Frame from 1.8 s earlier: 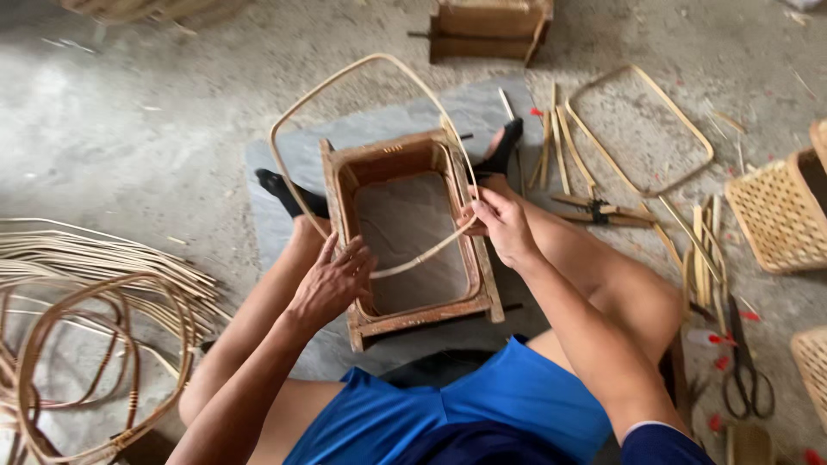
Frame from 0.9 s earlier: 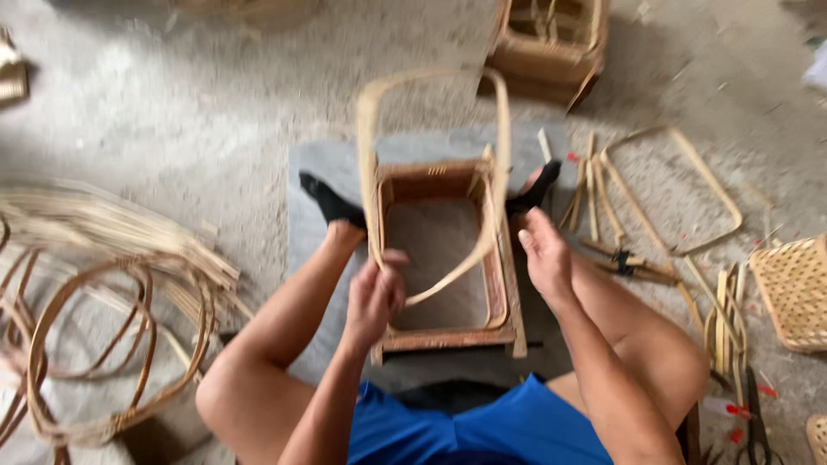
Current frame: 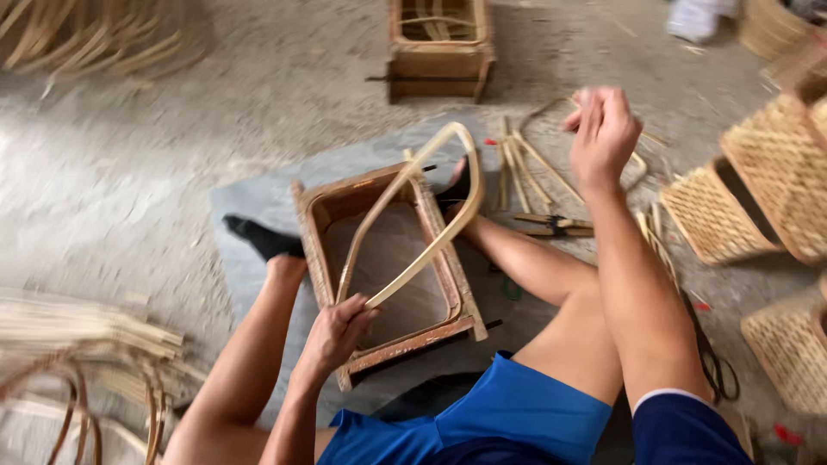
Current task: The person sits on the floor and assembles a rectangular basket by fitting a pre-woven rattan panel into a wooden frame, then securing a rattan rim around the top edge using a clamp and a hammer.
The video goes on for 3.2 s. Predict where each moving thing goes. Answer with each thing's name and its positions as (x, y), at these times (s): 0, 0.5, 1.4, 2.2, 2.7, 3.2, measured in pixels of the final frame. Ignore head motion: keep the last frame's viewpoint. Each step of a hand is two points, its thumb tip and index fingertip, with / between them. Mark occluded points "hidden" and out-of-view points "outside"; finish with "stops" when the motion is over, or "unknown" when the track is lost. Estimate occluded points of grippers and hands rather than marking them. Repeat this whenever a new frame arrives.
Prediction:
pale rattan rim hoop: (407, 217) (391, 178) (374, 233) (403, 205) (402, 223) (404, 196)
left hand: (373, 311)/(375, 313) (420, 272)/(426, 249) (312, 276)/(322, 263) (337, 298)/(342, 286) (337, 299)/(340, 294) (334, 294)/(335, 300)
right hand: (586, 100)/(581, 106) (464, 231)/(470, 207) (456, 216)/(453, 195) (477, 209)/(478, 191) (482, 212)/(487, 194) (482, 217)/(487, 197)

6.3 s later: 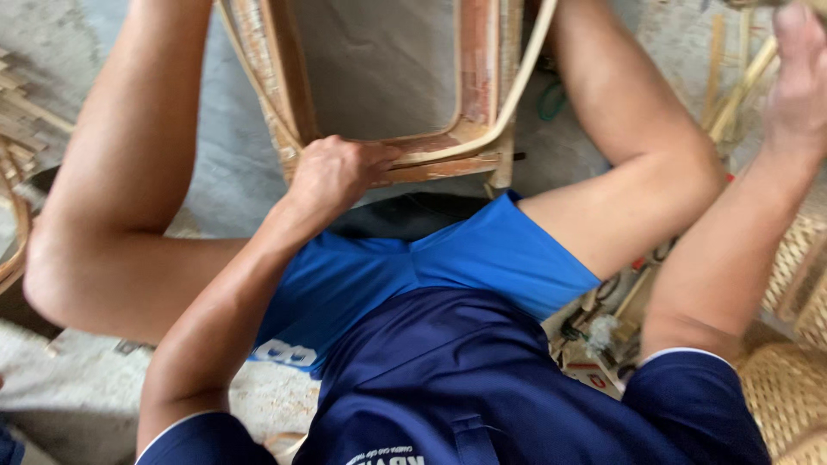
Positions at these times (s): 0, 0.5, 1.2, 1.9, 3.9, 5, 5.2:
pale rattan rim hoop: (388, 45) (378, 61) (388, 44) (378, 3) (326, 1) outside (60, 44)
wooden clamp with black binding: hidden (650, 144) (465, 195) outside stops
left hand: (390, 165)/(396, 149) (395, 156)/(395, 151) (387, 183)/(386, 155) (394, 187)/(391, 157) (402, 170)/(412, 143) (378, 163)/(375, 138) (161, 204)/(135, 178)

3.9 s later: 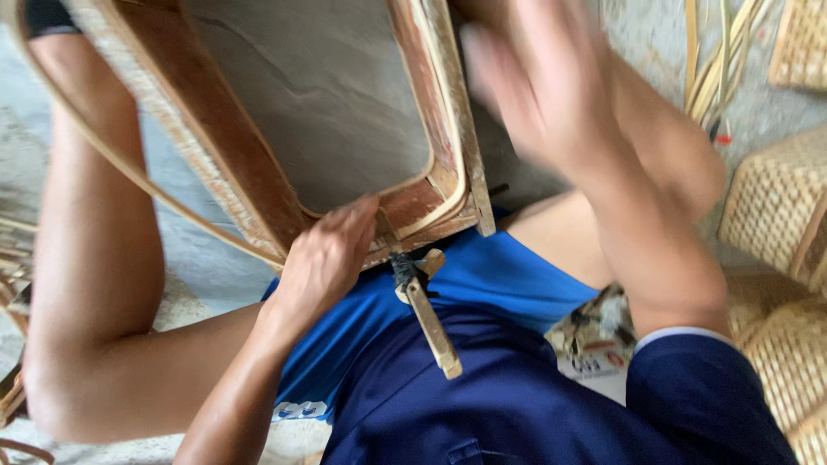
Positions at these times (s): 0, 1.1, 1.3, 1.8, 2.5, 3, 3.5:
pale rattan rim hoop: (258, 90) (255, 46) outside outside hidden hidden hidden
left hand: (371, 234)/(376, 205) (348, 226)/(340, 203) (140, 339)/(109, 327) (273, 379)/(257, 372) (240, 337)/(178, 305) (580, 273)/(558, 229) (663, 315)/(660, 288)
right hand: (476, 96)/outside (614, 266)/(568, 167) (186, 98)/(132, 23) (26, 234)/outside (622, 236)/(636, 212) outside outside

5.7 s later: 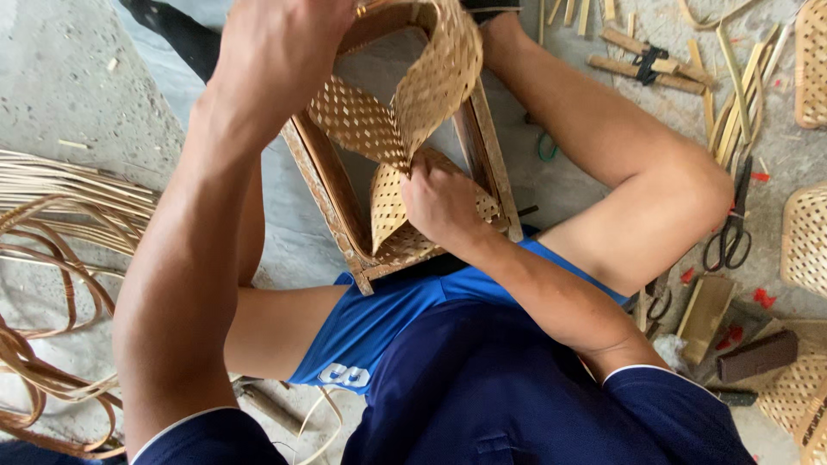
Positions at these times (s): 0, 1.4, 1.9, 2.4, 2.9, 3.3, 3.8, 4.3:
woven rattan panel: (407, 129) (400, 151) (393, 159) (390, 162) (383, 133) (379, 151) (406, 193) (409, 193)
right hand: (411, 171)/(416, 168) (398, 124)/(404, 130) (385, 138)/(402, 122) (432, 171)/(439, 155) (333, 103)/(328, 77) (326, 113)/(309, 95) (381, 259)/(377, 258) (381, 288)/(395, 283)

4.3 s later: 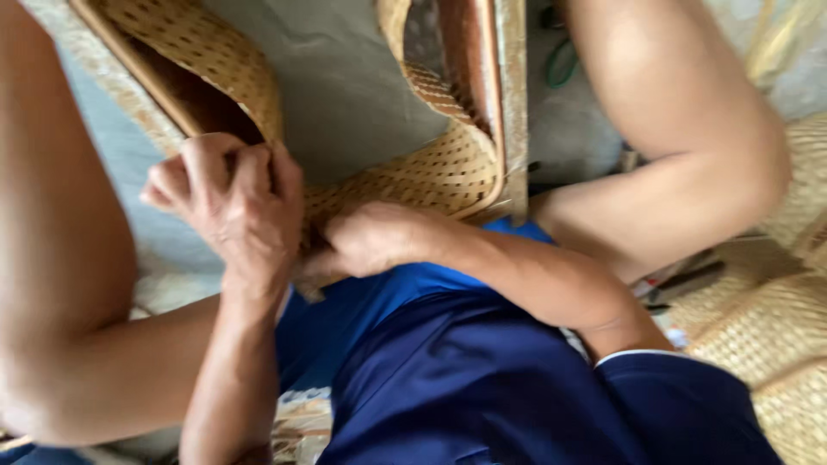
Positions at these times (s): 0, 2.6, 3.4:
woven rattan panel: (362, 142) (380, 95) (388, 101)
left hand: (269, 167)/(270, 165) (463, 11)/outside (418, 73)/(374, 17)

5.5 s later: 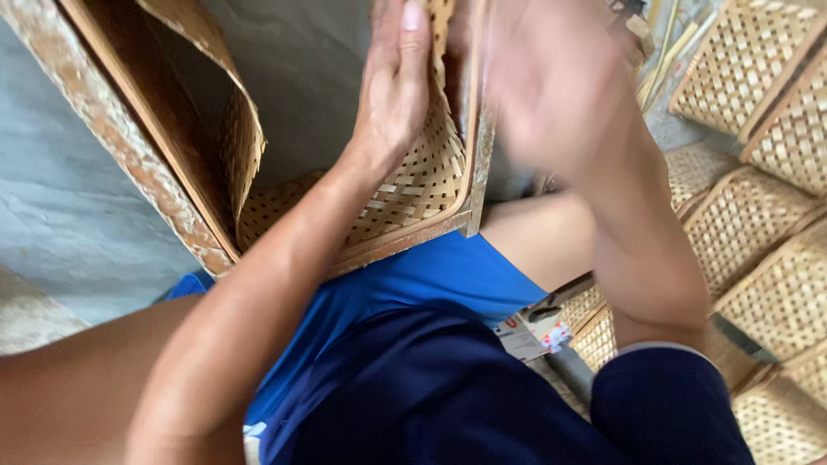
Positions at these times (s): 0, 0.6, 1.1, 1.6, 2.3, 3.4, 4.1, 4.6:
woven rattan panel: (349, 155) (326, 167) (319, 169) (346, 167) (343, 176) (321, 156) (325, 174) (284, 119)
left hand: (406, 18)/outside (436, 89)/outside (447, 91)/(417, 12) (390, 230)/(385, 226) (398, 245)/(391, 256) (210, 152)/(208, 160) (221, 162)/(221, 171) (218, 143)/(203, 143)
right hand: (484, 84)/(502, 1) (452, 217)/(428, 173) (447, 223)/(439, 201) (439, 149)/(464, 136) (444, 141)/(470, 151) (274, 244)/(267, 240) (253, 248)/(252, 244) (201, 38)/outside

